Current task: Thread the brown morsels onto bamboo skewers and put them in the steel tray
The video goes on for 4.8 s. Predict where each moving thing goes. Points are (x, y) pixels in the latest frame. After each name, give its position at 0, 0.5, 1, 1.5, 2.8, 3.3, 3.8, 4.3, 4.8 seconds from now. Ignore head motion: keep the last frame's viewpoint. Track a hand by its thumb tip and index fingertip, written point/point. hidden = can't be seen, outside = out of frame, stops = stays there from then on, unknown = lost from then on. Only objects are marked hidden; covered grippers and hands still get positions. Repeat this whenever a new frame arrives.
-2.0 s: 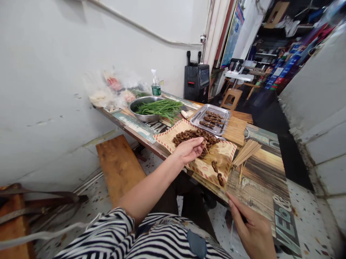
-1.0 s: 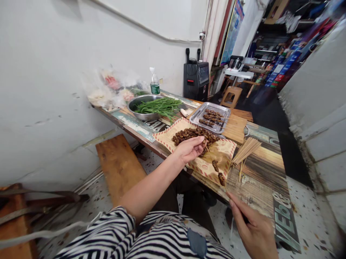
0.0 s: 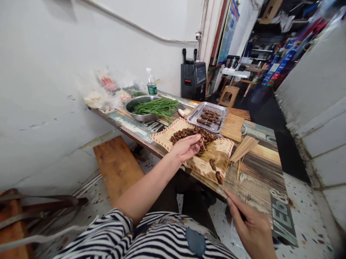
bamboo skewer with brown morsels: (214, 168) (214, 167) (214, 168) (215, 167) (218, 152) (210, 144) stops
brown morsel: hidden hidden hidden hidden (203, 130) (192, 127) stops
left hand: (199, 138)/(200, 136) (199, 138)/(200, 137) (200, 138)/(200, 136) (200, 138)/(200, 136) (202, 126)/(203, 125) (191, 126)/(192, 125) (190, 127)/(191, 126) stops
right hand: (231, 203)/(225, 191) (231, 202)/(225, 190) (232, 204)/(226, 191) (232, 203)/(225, 190) (229, 167)/(228, 171) (216, 153)/(215, 158) (222, 160)/(217, 158) (226, 159)/(220, 154) (228, 158)/(223, 154)

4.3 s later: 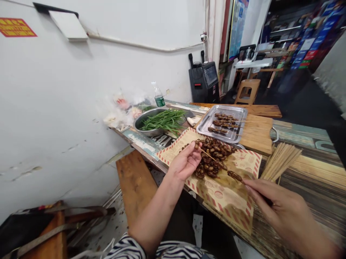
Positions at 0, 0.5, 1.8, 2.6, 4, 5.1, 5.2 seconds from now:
right hand: (250, 192)/(241, 183) (255, 193)/(245, 184) (256, 194)/(247, 186) (256, 195)/(246, 186) (259, 196)/(247, 186) (260, 200)/(248, 188) (260, 201)/(248, 189)

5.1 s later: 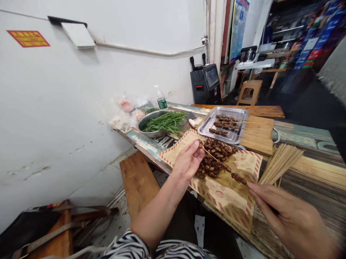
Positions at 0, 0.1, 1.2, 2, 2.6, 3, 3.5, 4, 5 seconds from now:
bamboo skewer with brown morsels: (229, 170) (229, 171) (229, 173) (227, 175) (228, 183) (227, 188) (228, 182) (228, 185) (234, 186)
brown morsel: (201, 145) (201, 145) (202, 146) (202, 145) (207, 152) (211, 155) (214, 156) (215, 155) (219, 158)
left hand: (198, 143)/(198, 142) (198, 143)/(199, 142) (199, 144)/(200, 142) (201, 144)/(199, 140) (205, 150)/(203, 146) (209, 153)/(207, 147) (212, 153)/(210, 147) (211, 152)/(213, 148) (217, 156)/(216, 151)
right hand: (258, 199)/(247, 188) (258, 199)/(247, 188) (259, 198)/(246, 190) (250, 197)/(241, 196) (243, 213)/(238, 207) (235, 209)/(234, 218) (236, 205)/(234, 206) (238, 209)/(235, 207) (244, 214)/(242, 209)

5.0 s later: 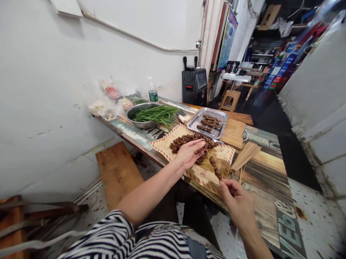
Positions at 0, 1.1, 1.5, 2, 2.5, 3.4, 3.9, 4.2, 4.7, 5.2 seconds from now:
brown morsel: (205, 145) (205, 145) (204, 144) (204, 145) (206, 145) (211, 151) (212, 152) (210, 153) (208, 151) (211, 150)
left hand: (204, 144)/(204, 140) (205, 141)/(202, 139) (204, 141)/(201, 139) (204, 143)/(202, 140) (205, 143)/(203, 140) (214, 155)/(212, 152) (217, 155)/(212, 153) (215, 156)/(211, 154) (212, 154)/(209, 152) (222, 167)/(219, 164)
right hand: (220, 184)/(219, 183) (219, 180)/(217, 178) (215, 176)/(213, 181) (216, 175)/(213, 177) (217, 177)/(217, 181) (218, 175)/(216, 177) (219, 177)/(217, 176) (218, 178)/(216, 177) (217, 179)/(215, 176) (219, 175)/(217, 174)

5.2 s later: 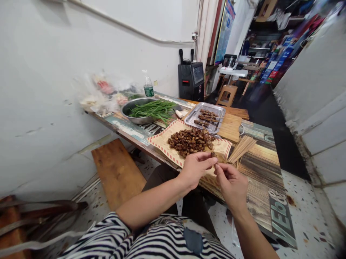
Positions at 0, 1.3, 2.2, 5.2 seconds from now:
bamboo skewer with brown morsels: (212, 153) (204, 139) (220, 122) (212, 115)
brown morsel: (209, 143) (194, 130) (214, 116) hidden
left hand: (219, 159)/(217, 157) (205, 141)/(203, 140) (196, 139)/(195, 134) (200, 153)/(203, 149)
right hand: (217, 167)/(214, 167) (218, 169)/(214, 168) (238, 142)/(236, 141) (258, 139)/(253, 141)

